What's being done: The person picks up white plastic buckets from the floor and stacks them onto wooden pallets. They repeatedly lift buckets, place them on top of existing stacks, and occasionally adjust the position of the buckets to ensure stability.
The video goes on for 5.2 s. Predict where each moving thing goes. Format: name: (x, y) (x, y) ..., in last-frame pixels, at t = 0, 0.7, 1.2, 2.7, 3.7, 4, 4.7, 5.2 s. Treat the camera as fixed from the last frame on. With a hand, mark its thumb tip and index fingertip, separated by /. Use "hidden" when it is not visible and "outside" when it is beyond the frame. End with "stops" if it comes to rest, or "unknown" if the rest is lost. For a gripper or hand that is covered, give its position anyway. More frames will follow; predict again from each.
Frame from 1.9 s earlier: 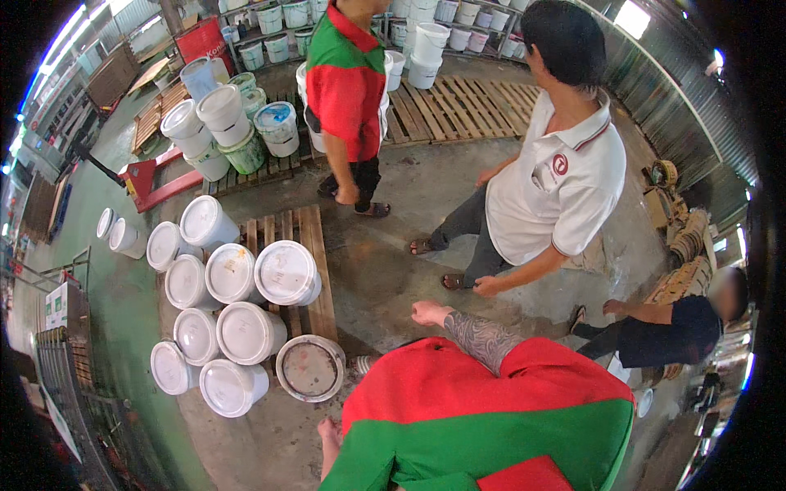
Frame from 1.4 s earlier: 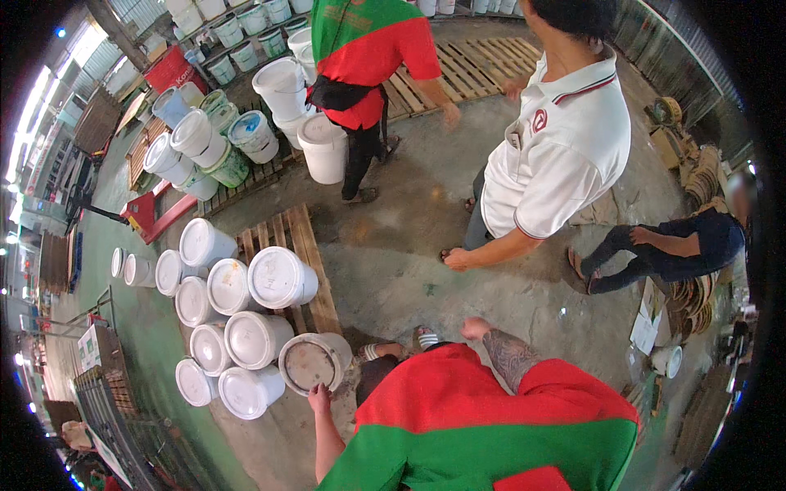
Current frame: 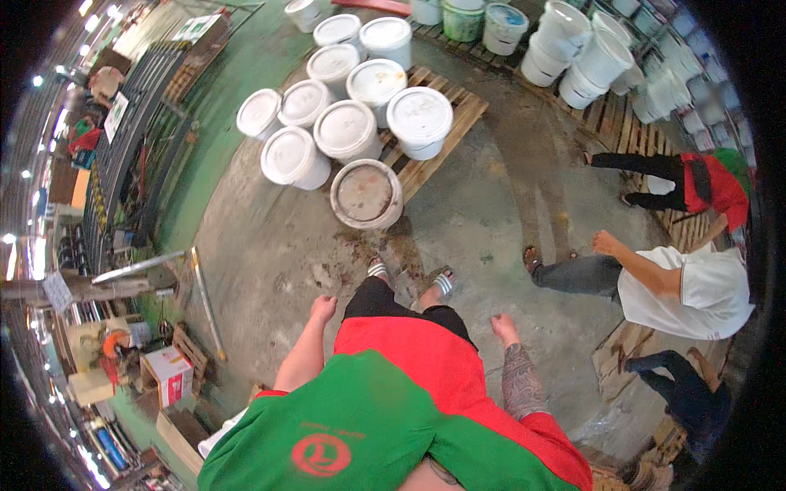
left hand: (335, 298)/(332, 301) (284, 311)/(285, 313) (260, 322)/(263, 327) (206, 174)/(209, 178) (219, 172)/(221, 176) (229, 181)/(231, 184) (256, 204)/(258, 203) (292, 199)/(293, 200)
right hand: (491, 318)/(494, 321) (399, 283)/(408, 283) (360, 255)/(370, 255) (246, 172)/(255, 173) (256, 222)/(265, 227) (273, 253)/(281, 257) (325, 320)/(328, 324) (356, 284)/(364, 288)

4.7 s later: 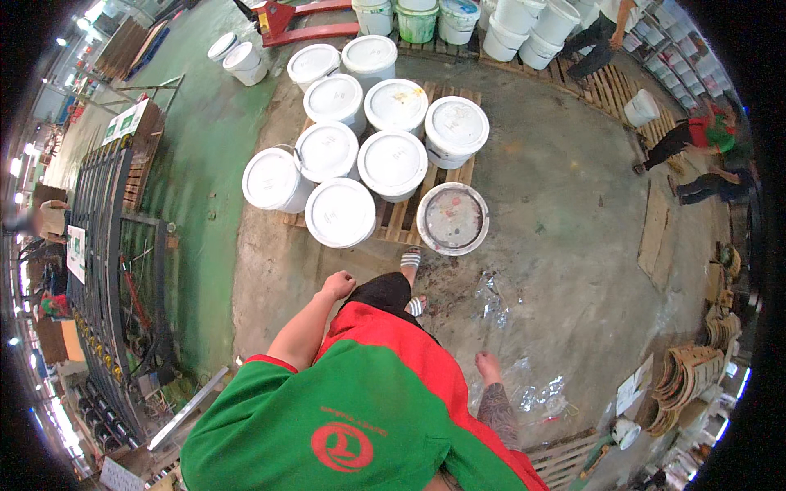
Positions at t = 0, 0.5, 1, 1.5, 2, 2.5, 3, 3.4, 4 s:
left hand: (354, 281)/(350, 280) (393, 257)/(387, 258) (387, 254)/(383, 259) (477, 214)/(469, 219) (494, 205)/(490, 216) (472, 125)/(468, 135) (488, 114)/(491, 119) (501, 56)/(504, 63) (488, 45)/(490, 52)
right hand: (476, 353)/(477, 355) (508, 303)/(510, 303) (549, 263)/(549, 265) (581, 202)/(580, 208) (587, 134)/(587, 136) (546, 71)/(548, 75) (471, 28)/(470, 31) (437, 13)/(438, 16) (434, 18)/(435, 21)

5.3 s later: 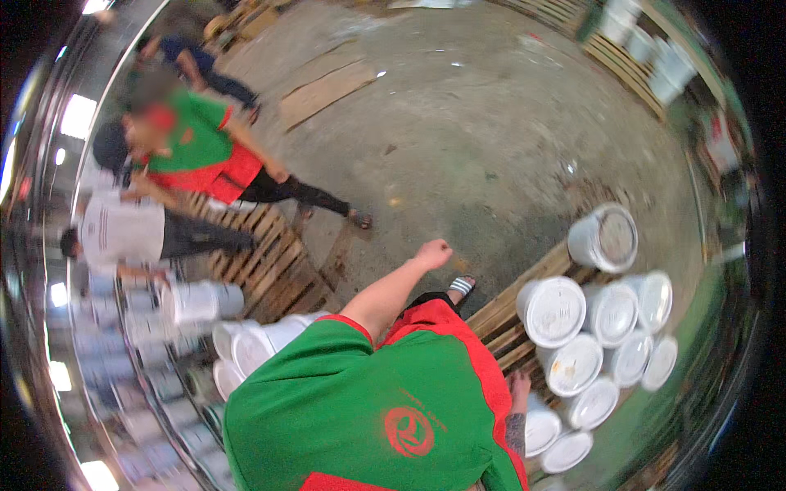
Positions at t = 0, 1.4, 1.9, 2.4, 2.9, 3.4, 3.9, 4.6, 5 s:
white lidded plastic bucket with wire handle: (567, 447) (567, 447) (567, 447) (567, 448) (567, 446) (557, 471) outside (589, 365) (577, 330)
left hand: (450, 254)/(445, 251) (454, 361)/(451, 351) (473, 404)/(468, 402) (460, 476)/(454, 471) (503, 474)/(497, 471) (510, 421)/(500, 418) (478, 390)/(468, 388) (430, 417)/(424, 418) (393, 426)/(390, 424)
right hand: (514, 374)/(514, 374) (482, 470)/(480, 469) (547, 456)/(548, 454) (565, 433)/(566, 429) (562, 465)/(564, 463) outside/(556, 490) outside (601, 399)/(607, 399) (596, 348)/(602, 345)

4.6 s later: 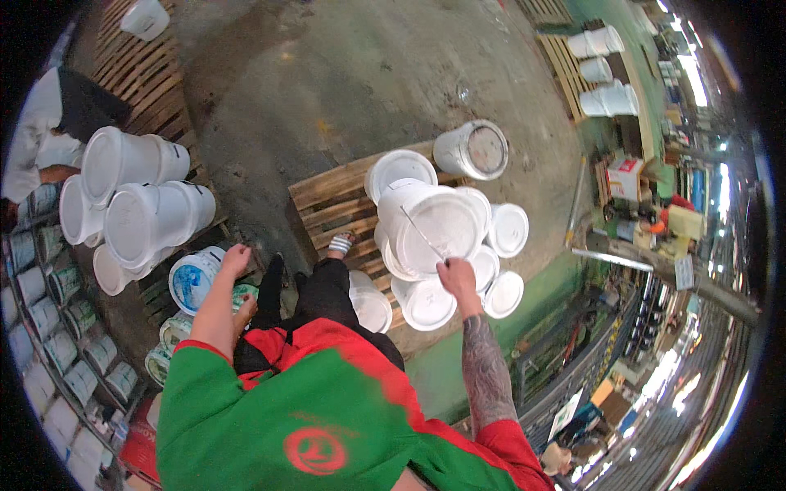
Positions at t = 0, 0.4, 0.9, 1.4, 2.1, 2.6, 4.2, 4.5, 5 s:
white lidded plastic bucket with wire handle: (431, 227) (423, 182) (415, 169) (360, 56) outside hidden (122, 1) stops
left hand: (251, 252)/(245, 255) (211, 246)/(208, 248) (201, 209)/(199, 218) (200, 142)/(201, 149) (132, 33)/(133, 38) outside (120, 10)/(127, 14) outside outside
right hand: (442, 263)/(449, 270) (442, 203)/(449, 208) (432, 182)/(443, 191) (353, 62)/(362, 72) outside unknown

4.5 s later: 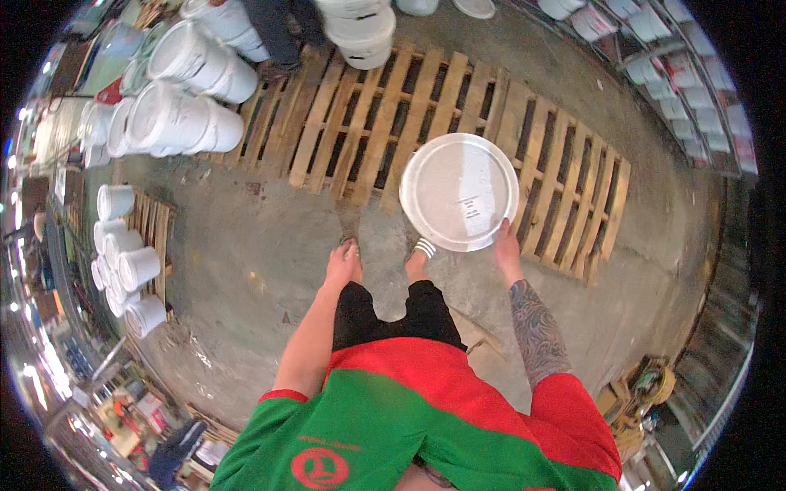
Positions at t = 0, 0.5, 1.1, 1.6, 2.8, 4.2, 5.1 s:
left hand: (354, 248)/(348, 246) (266, 332)/(272, 336) (256, 340)/(264, 342) (196, 356)/(204, 356) (138, 312)/(144, 313) (112, 265)/(117, 265) (107, 200)/(112, 196)
right hand: (506, 219)/(510, 217) (437, 249)/(466, 241) (302, 232)/(313, 224) (189, 244)/(196, 237) (127, 237)/(131, 231) (80, 203)/(83, 198) (88, 160)/(91, 158)

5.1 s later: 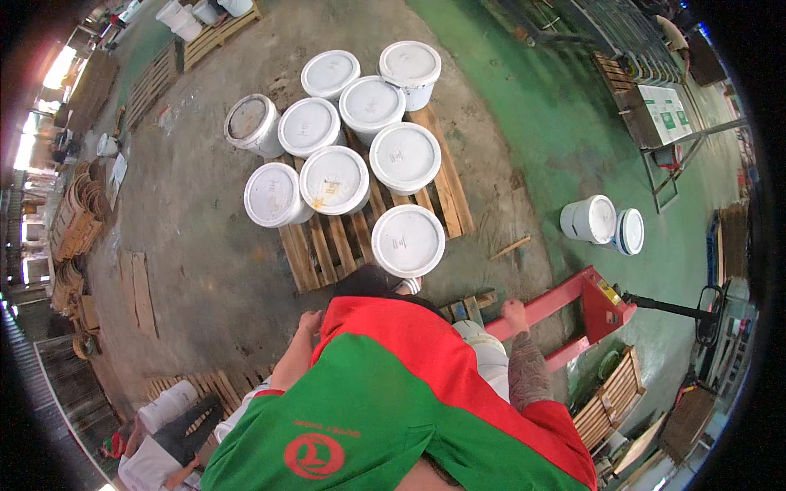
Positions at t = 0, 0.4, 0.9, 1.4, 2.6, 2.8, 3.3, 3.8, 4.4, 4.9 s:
left hand: (322, 309)/(320, 315) (335, 263)/(333, 266) (349, 269)/(344, 272) (383, 309)/(385, 313) (385, 334)/(388, 337) (391, 353)/(395, 355) (365, 359)/(372, 361) (334, 355)/(339, 357) (344, 370)/(349, 371) (329, 380)/(335, 380)
right hand: (501, 302)/(502, 302) (470, 300)/(471, 299) (496, 289)/(498, 289) (522, 231)/(523, 231) (506, 246)/(506, 244) (495, 249)/(496, 247) (477, 252)/(480, 249) (415, 269)/(420, 263) (423, 262)/(430, 260) (394, 251)/(398, 247)

